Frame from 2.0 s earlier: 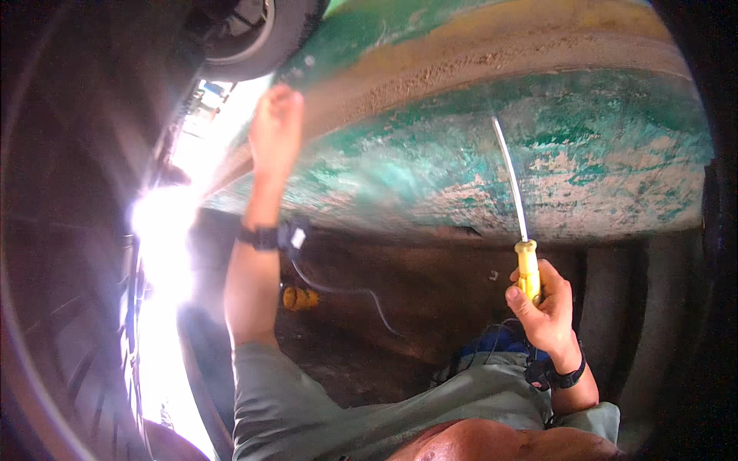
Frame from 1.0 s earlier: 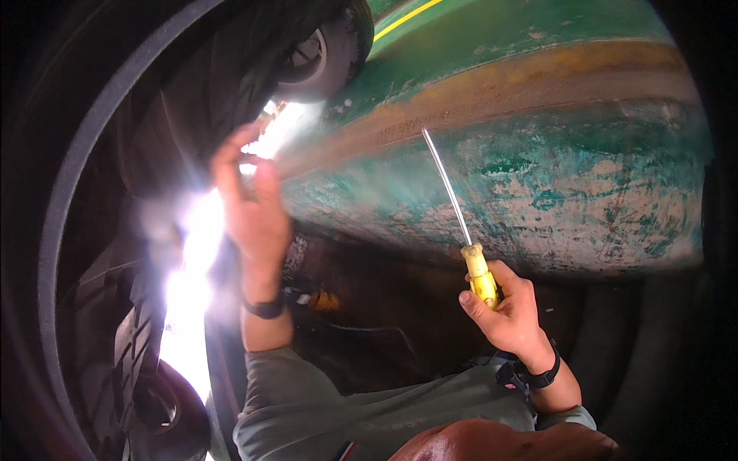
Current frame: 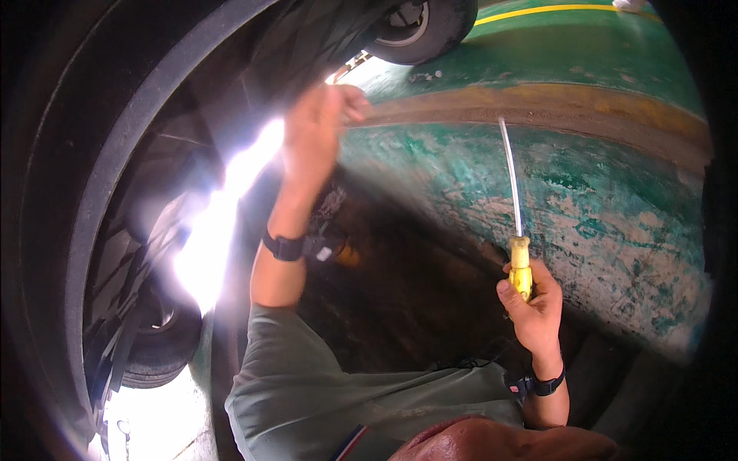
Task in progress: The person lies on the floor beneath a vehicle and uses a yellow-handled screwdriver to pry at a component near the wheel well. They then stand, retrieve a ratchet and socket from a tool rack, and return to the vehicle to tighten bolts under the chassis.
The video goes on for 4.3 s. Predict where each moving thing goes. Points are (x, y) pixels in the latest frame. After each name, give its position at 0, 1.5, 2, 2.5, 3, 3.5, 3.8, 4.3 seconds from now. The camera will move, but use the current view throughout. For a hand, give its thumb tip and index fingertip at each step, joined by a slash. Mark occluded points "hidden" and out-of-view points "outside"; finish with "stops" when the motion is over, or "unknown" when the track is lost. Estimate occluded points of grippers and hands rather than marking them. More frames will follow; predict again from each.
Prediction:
yellow-handled screwdriver: (519, 234) hidden hidden (512, 45) stops
left hand: (330, 87)/(358, 94) (585, 268)/(594, 259) (598, 428)/(612, 420) unknown
right hand: (500, 284)/(508, 273) (577, 382)/(585, 375) unknown

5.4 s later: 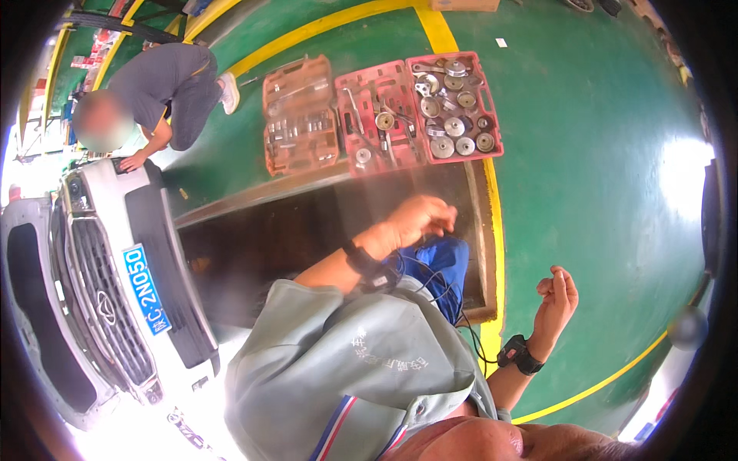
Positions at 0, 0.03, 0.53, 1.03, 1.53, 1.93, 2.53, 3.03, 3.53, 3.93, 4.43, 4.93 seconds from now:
left hand: (453, 211)/(450, 219) (451, 202)/(451, 211) (332, 190)/(336, 197) (435, 214)/(431, 221) (572, 145)/(561, 155) (571, 182)/(567, 189) (583, 6)/(582, 9) (596, 24)/(596, 31) outside/(582, 1) outside outside/(607, 2) outside
right hand: (564, 276)/(559, 269) (572, 278)/(566, 271) (647, 275)/(642, 266) unknown

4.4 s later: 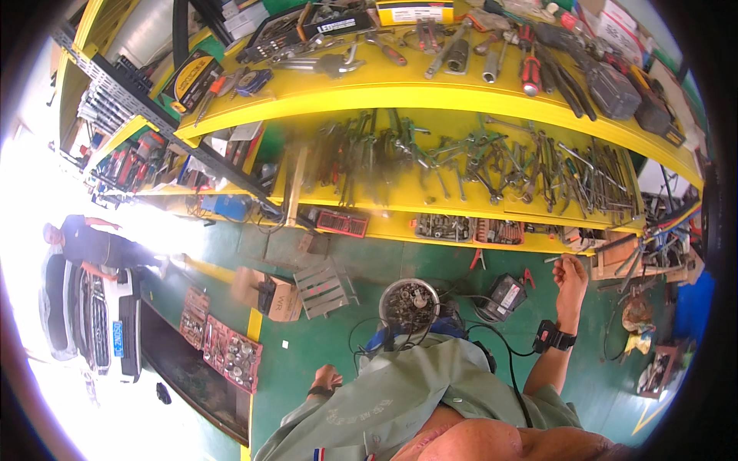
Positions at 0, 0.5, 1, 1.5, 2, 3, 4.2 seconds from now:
left hand: (337, 369)/(335, 371) (318, 355)/(321, 354) (333, 374)/(331, 377) (332, 345)/(333, 348) (372, 350)/(368, 349) (380, 365)/(369, 364) (395, 381)/(388, 386)
right hand: (567, 259)/(563, 256) (500, 221)/(497, 218) (475, 230)/(472, 229) (515, 257)/(507, 257) (562, 302)/(557, 299) (556, 260)/(552, 260) (503, 222)/(501, 230)

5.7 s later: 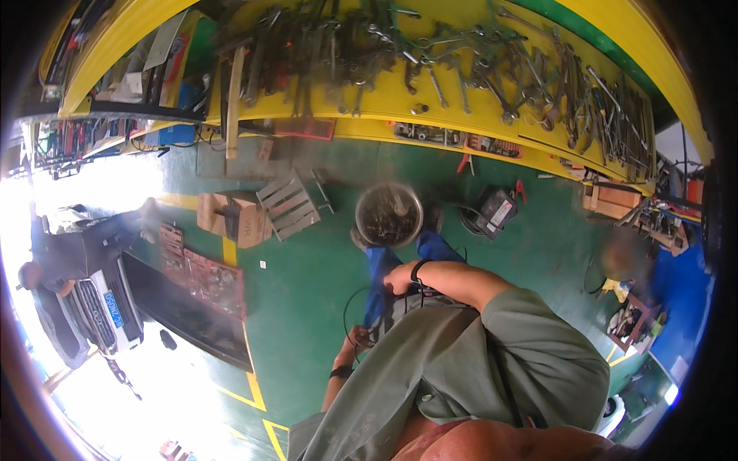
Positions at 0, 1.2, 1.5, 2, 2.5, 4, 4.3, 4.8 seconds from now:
chrome ratchet wrench with dark grip and socket: hidden hidden hidden hidden hidden (377, 17) (251, 326) (271, 446)
slim dark socket extension bar: hidden hidden hidden hidden (283, 319) (423, 388) (357, 392) outside
left hand: (366, 336)/(364, 334) (364, 309)/(365, 303) (355, 321)/(357, 319) (347, 327)/(351, 325) (283, 334)/(289, 333) (422, 381)/(431, 381) (363, 389)/(356, 382) outside/(264, 459)
right hand: (399, 290)/(389, 286) (459, 167)/(456, 169) (471, 176)/(467, 176) (473, 173)/(468, 174) (416, 216)/(411, 207) (403, 27)/(393, 39) (273, 338)/(285, 335) (278, 450)/(287, 445)

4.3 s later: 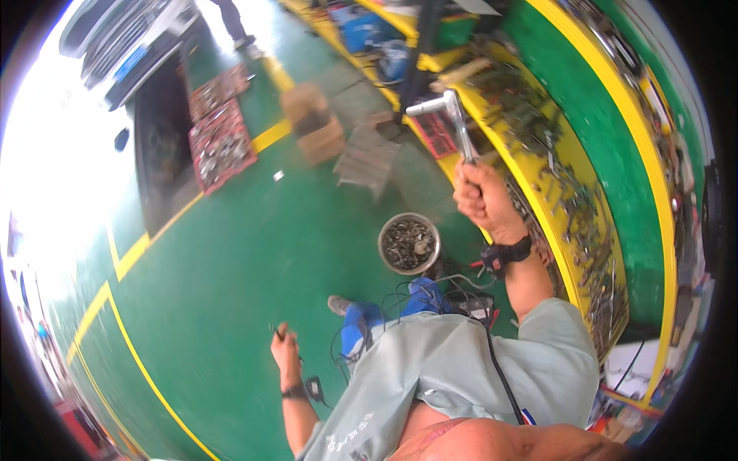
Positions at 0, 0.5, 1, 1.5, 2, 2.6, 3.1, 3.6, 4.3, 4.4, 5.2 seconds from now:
chrome ratchet wrench with dark grip and socket: (465, 144) (179, 282) (114, 281) (82, 240) (65, 213) (71, 184) (79, 173) (81, 165) (109, 127) (112, 124) (124, 113)
slim dark socket extension bar: (278, 333) (137, 315) (95, 300) (72, 259) (61, 235) (68, 207) (74, 190) (79, 178) (100, 141) (103, 137) (113, 125)
left hand: (290, 335)/(287, 324) (147, 308)/(133, 289) (95, 294)/(99, 286) (72, 253)/(75, 250) (63, 230)/(61, 226) (69, 203)/(71, 199) (76, 186)/(78, 184) (80, 172)/(82, 172) (102, 137)/(105, 135) (104, 134)/(108, 133) (115, 121)/(119, 122)
right hand: (468, 167)/(464, 178) (185, 294)/(204, 301) (128, 296)/(132, 292) (91, 234)/(89, 229) (71, 202)/(65, 197) (65, 191)/(68, 188) (77, 183)/(78, 179) (76, 179)/(78, 173) (106, 142)/(108, 139) (109, 138)/(112, 133) (119, 124)/(120, 126)

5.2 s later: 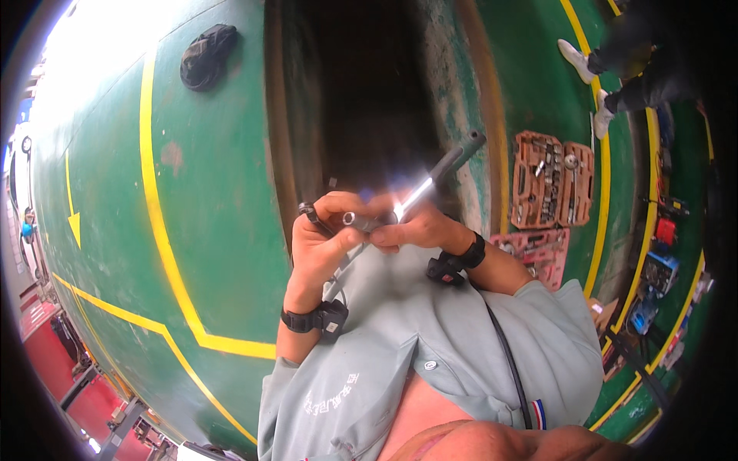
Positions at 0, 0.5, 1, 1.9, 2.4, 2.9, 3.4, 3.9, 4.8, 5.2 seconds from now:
chrome ratchet wrench with dark grip and socket: (427, 186) (431, 79) (386, 34) outside outside outside outside outside outside outside
slim dark socket extension bar: (314, 218) (372, 77) (312, 43) (288, 58) (287, 62) (304, 53) (308, 46) (311, 44) (313, 38) (316, 30)
left hand: (360, 228)/(364, 208) (389, 80)/(404, 91) (325, 42)/(332, 41) (284, 56)/(285, 58) (282, 59)/(284, 63) (299, 51)/(302, 54) (304, 44)/(305, 45) (308, 41)/(308, 43) (310, 36)/(311, 37) (312, 27)/(312, 29)
right hand: (373, 237)/(362, 228) (411, 99)/(396, 106) (352, 41)/(348, 42) outside outside outside outside outside outside outside

